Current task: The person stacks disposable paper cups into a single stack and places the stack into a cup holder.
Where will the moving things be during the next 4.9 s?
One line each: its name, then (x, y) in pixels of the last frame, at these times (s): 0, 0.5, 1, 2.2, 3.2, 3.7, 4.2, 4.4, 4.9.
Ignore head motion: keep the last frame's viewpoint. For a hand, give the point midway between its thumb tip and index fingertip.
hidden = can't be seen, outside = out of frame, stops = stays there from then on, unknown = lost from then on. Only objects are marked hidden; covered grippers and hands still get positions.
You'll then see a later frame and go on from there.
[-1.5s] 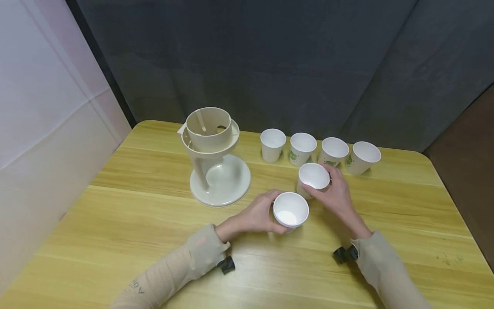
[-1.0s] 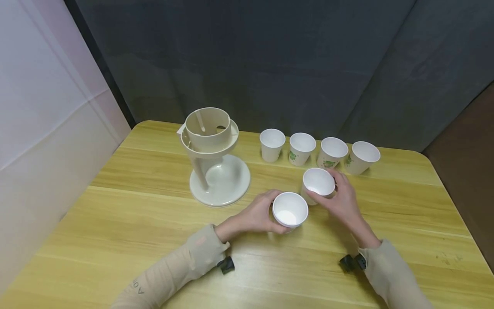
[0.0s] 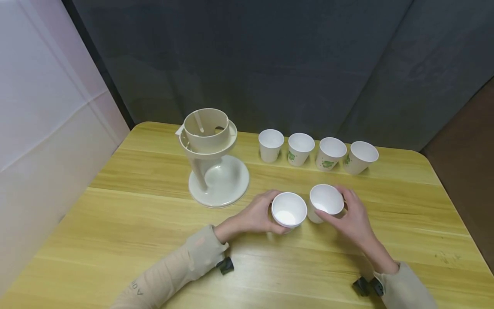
white paper cup: (325, 202) (330, 208) (337, 200) (298, 193) (293, 201) (291, 205) stops
right hand: (313, 200) (318, 205) (326, 198) (286, 190) (280, 199) (277, 205) (277, 207) (277, 207) (295, 199)

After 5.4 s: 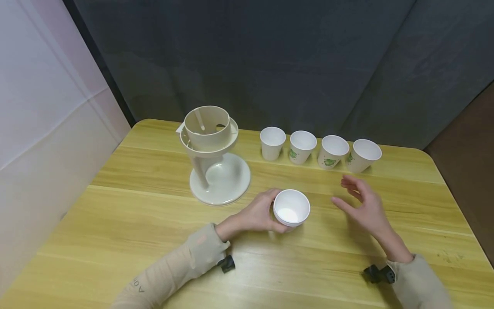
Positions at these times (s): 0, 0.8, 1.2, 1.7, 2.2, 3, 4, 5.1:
white paper cup with green print: (364, 155) (364, 155) (364, 155) (364, 155) (364, 155) (363, 155) (367, 160) (376, 178)
right hand: (326, 188) (351, 184) (363, 176) (368, 163) (365, 153) (357, 149) (358, 155) (368, 175)

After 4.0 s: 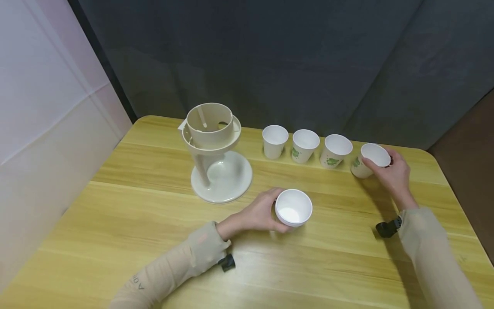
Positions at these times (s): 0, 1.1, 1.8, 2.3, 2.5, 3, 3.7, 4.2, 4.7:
white paper cup with green print: (371, 160) (380, 179) (373, 192) (364, 201) (360, 205) (354, 208) (340, 214) (338, 203) (334, 186)
right hand: (361, 155) (370, 175) (364, 189) (354, 198) (351, 201) (345, 206) (330, 211) (329, 201) (324, 186)

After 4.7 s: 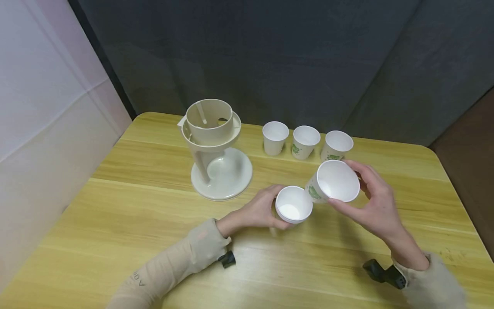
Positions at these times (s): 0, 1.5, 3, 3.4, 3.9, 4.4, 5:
white paper cup with green print: (334, 183) (295, 203) stops
right hand: (324, 183) (282, 203) (316, 180) (331, 168) (336, 157) (335, 145) (330, 142)

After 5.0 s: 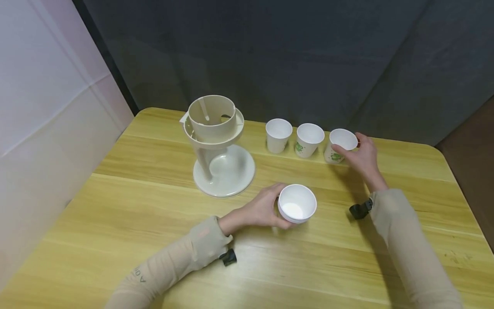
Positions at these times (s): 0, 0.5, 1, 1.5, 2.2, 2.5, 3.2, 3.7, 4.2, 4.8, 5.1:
white paper cup with green print: (340, 144) (340, 144) (343, 146) (350, 154) (356, 167) (356, 171) (355, 189) (350, 201) (342, 207) (336, 208) (337, 206)
right hand: (334, 140) (332, 141) (333, 144) (341, 151) (347, 165) (347, 169) (346, 188) (341, 200) (334, 207) (328, 207) (328, 205)

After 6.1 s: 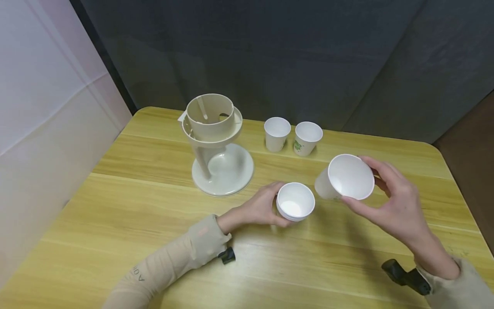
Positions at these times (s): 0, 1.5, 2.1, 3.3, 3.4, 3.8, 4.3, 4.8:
white paper cup with green print: (346, 179) (299, 196) (296, 199) stops
right hand: (339, 182) (290, 196) (285, 199) (298, 188) (300, 185) (307, 177) (309, 167) (312, 153)

